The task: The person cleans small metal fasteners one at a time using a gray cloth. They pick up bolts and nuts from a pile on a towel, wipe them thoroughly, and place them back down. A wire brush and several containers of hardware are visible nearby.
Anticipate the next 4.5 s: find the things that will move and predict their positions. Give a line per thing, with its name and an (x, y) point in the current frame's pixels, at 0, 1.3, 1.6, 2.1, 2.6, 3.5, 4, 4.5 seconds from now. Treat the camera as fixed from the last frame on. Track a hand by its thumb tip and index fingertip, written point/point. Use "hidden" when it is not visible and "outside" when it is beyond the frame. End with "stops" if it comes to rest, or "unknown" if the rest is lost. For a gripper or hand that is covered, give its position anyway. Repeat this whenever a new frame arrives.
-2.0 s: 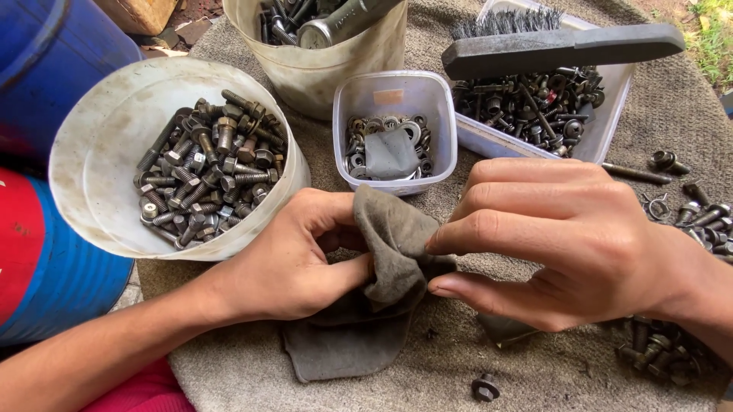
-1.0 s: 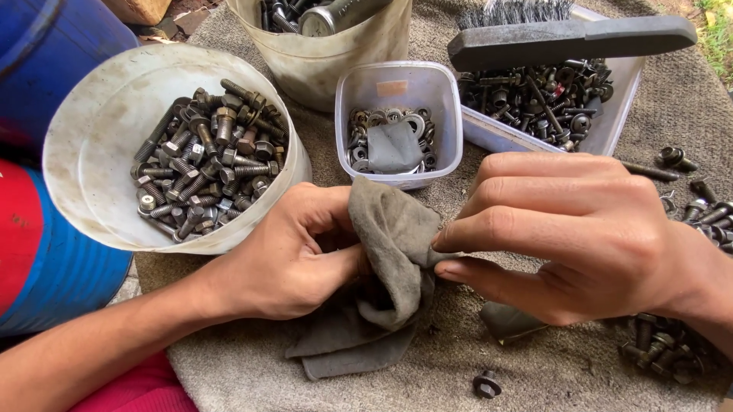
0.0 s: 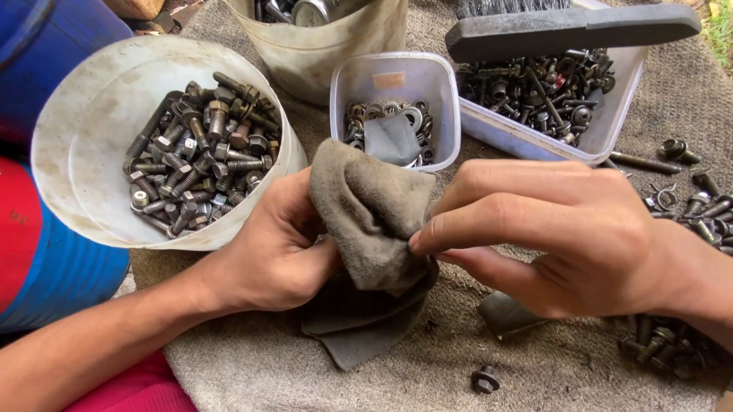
gray cloth rag: (372, 246) (374, 251) (383, 253) (379, 258) (385, 255) (380, 256) (375, 261) (372, 258)
short steel bolt: hidden (431, 224) (492, 352) hidden hidden hidden hidden hidden
flanged bolt with shiny hex head: hidden hidden hidden hidden hidden (413, 222) (409, 268) (423, 232)
left hand: (373, 228)/(389, 213) (390, 231)/(416, 202) (389, 220)/(414, 210) (395, 229)/(402, 233) (399, 249)/(432, 209) (408, 244)/(416, 195) (397, 252)/(406, 237) (391, 217)/(408, 203)
right hand: (441, 258)/(421, 241) (437, 246)/(432, 202) (495, 365)/(516, 357) (442, 236)/(421, 185) unknown

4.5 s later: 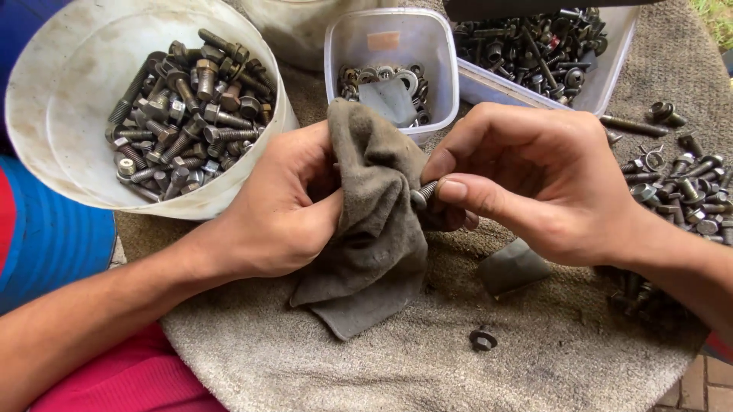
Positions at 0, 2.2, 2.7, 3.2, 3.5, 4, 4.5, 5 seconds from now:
gray cloth rag: (372, 223) (377, 220) (387, 218) (376, 208) (383, 196) (372, 196) (369, 206) (378, 221)
flanged bolt with shiny hex head: (424, 195) (449, 204) (438, 197) (429, 190) (430, 171) (419, 195) (420, 209) (414, 236)
left hand: (391, 179)/(407, 166) (388, 215)/(399, 168) (405, 216)/(404, 192) (406, 208)/(403, 163) (418, 204)/(403, 144) (377, 210)/(389, 177) (370, 216)/(390, 174) (375, 224)/(380, 210)
right hand: (438, 195)/(429, 182) (452, 225)/(471, 184) (436, 225)/(461, 215) (447, 189)/(442, 172) (448, 161)/(437, 149) (423, 208)/(436, 184) (446, 201)/(429, 174) (436, 246)/(451, 238)

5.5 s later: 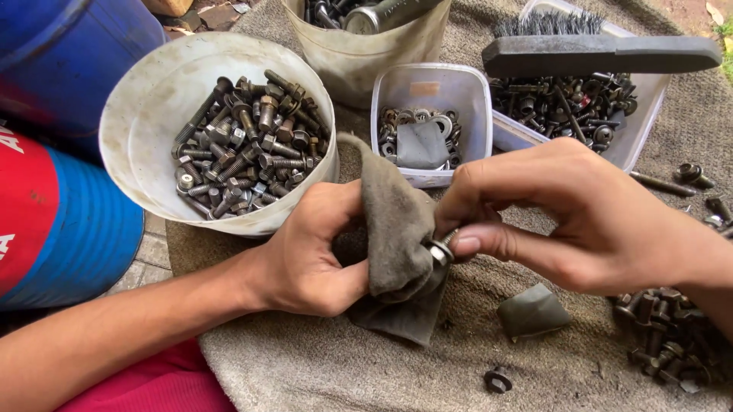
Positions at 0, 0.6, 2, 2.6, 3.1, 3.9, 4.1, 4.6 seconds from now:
gray cloth rag: (399, 240) (401, 249) (395, 241) (403, 246) (406, 252) (413, 255) (410, 242) (416, 267)
flanged bolt with shiny hex head: (441, 250) (435, 259) (442, 233) (434, 241) (439, 257) (443, 241) (450, 224) (517, 366)
left hand: (412, 253)/(424, 226) (408, 280)/(422, 233) (395, 249)/(413, 229) (418, 262)/(418, 240) (414, 277)/(427, 249) (423, 259)/(437, 244) (417, 240)/(424, 231) (413, 261)/(395, 253)
right hand: (451, 248)/(442, 239) (435, 251)/(451, 263) (455, 220)/(438, 221) (447, 234)/(431, 229) (445, 239)/(445, 248) (468, 214)/(443, 222) (469, 183)/(441, 207) (510, 366)/(538, 359)

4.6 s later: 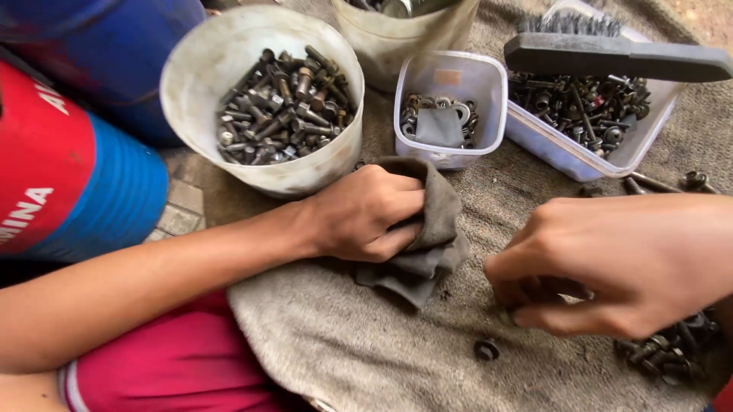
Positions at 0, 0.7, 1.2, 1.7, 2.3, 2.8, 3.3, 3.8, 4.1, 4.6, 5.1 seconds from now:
gray cloth rag: (424, 235) (419, 230) (546, 249) (519, 205) (526, 229) (494, 207) (501, 203) (511, 204) (547, 199) (520, 215) (512, 213)
small dark threaded bolt: hidden hidden hidden (627, 272) (609, 282) (601, 193) hidden hidden hidden hidden hidden
left hand: (422, 228)/(406, 220) (427, 216)/(402, 211) (543, 211)/(572, 190) (511, 207)/(536, 197) (522, 238)/(555, 211) (493, 212)/(519, 192) (487, 207)/(505, 188) (507, 220)/(545, 188) (543, 229)/(556, 199) (507, 221)/(554, 186) (495, 216)/(540, 189)
right hand: (499, 312)/(526, 312) (686, 306)/(695, 309) (618, 305)/(621, 286) (621, 291)/(631, 291) (604, 299)/(620, 305) (636, 180)/(630, 192) (557, 181)/(577, 179) (560, 203)/(569, 177) (602, 214)/(602, 175) (581, 220)/(570, 191) (564, 210)/(563, 199)

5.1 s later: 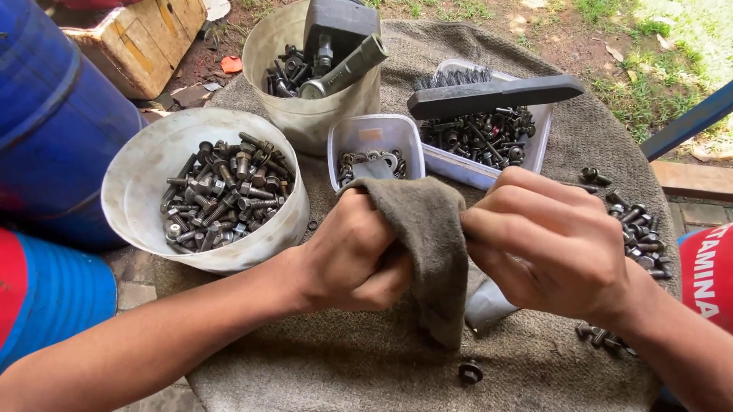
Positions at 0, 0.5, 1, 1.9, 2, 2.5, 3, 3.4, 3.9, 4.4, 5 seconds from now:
gray cloth rag: (433, 243) (452, 210) (432, 222) (429, 213) (425, 209) (405, 168) (403, 173) (414, 171) (413, 168) (419, 173) (426, 164)
left hand: (420, 248)/(448, 217) (446, 213)/(455, 209) (430, 222)/(434, 231) (445, 213)/(448, 219) (431, 212)/(428, 221) (424, 201)/(438, 164) (403, 198)/(436, 156) (428, 187)/(441, 152) (415, 177)/(417, 145) (411, 179)/(415, 156) (417, 172)/(431, 136)
right hand: (464, 232)/(462, 223) (486, 156)/(499, 175) (488, 182)/(465, 188) (465, 209)/(461, 197) (461, 207)/(462, 192) (442, 200)/(449, 132) (447, 173)/(454, 147) (455, 168)/(460, 158) (463, 149)/(455, 144) (459, 190)/(460, 142) (486, 158)/(468, 158)

